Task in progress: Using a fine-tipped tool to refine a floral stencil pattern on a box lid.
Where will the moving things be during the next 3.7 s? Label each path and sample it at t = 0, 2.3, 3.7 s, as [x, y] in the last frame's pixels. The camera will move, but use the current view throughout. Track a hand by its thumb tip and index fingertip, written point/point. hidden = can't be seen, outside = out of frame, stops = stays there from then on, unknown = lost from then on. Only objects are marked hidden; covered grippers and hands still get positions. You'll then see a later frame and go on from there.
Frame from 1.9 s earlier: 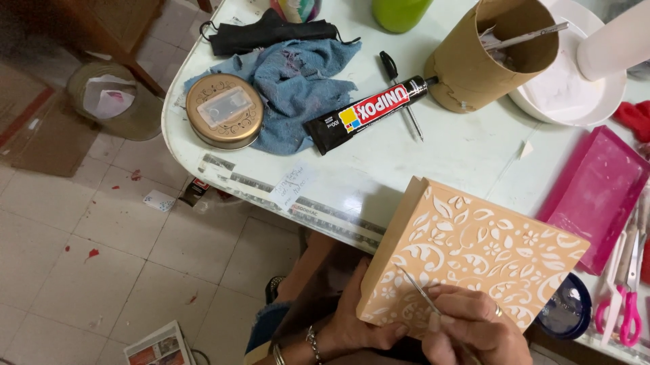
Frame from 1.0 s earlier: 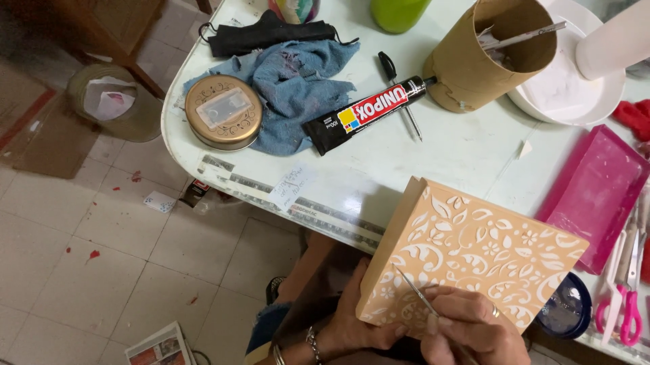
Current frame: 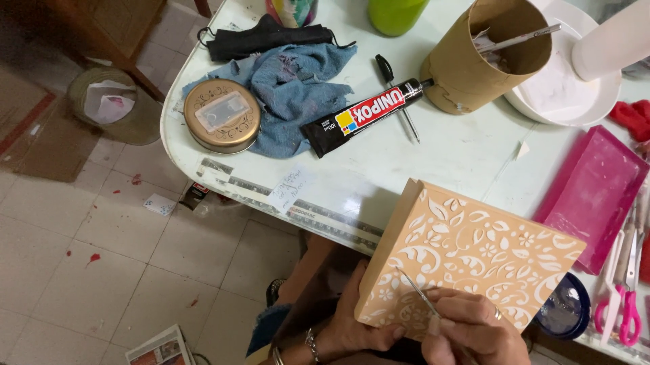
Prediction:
tan box with white floral stencil pattern: [466, 262] [479, 268] [501, 286]
thin fine-tipped paintbrush: [434, 311] [637, 353] [505, 336]
left hand: [399, 332]/[388, 269] [430, 338]/[404, 269] [459, 354]/[404, 270]
right hand: [429, 319]/[450, 338] outside/[579, 339] [504, 349]/[483, 333]

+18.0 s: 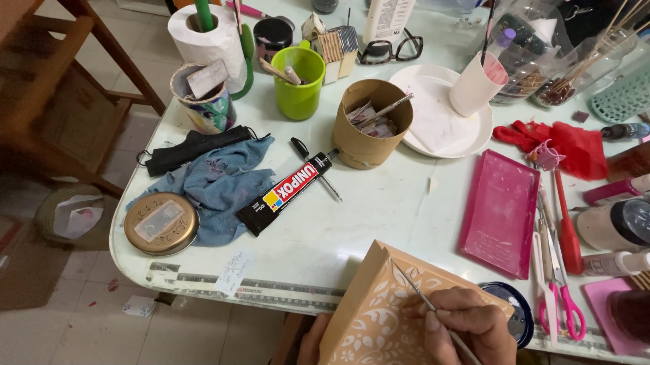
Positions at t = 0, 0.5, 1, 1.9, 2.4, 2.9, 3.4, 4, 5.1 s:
tan box with white floral stencil pattern: hidden hidden [410, 313] [394, 294] stops
thin fine-tipped paintbrush: [434, 311] [432, 316] [531, 337] outside outside outside outside outside outside
right hand: [431, 317]/[444, 329] [429, 322]/[443, 335] outside/[538, 352] outside outside outside outside outside outside

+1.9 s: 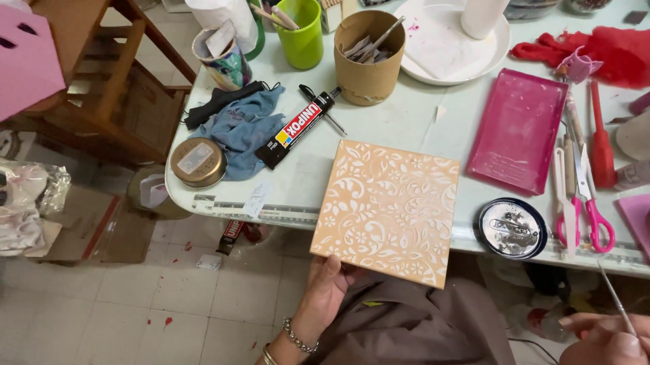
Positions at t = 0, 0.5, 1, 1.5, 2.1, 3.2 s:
thin fine-tipped paintbrush: [621, 307] [625, 317] [601, 329] [587, 332] [578, 326] [573, 321]
left hand: [335, 260]/[345, 227] [379, 285]/[381, 303] [381, 288]/[393, 306] [402, 314]/[398, 302] [398, 304]/[398, 302] [389, 294]/[391, 298]
right hand: [621, 330]/[589, 341] [635, 339]/[596, 342] [599, 332]/[553, 339] [595, 355]/[601, 347] [599, 357]/[572, 348] [589, 341]/[552, 348]

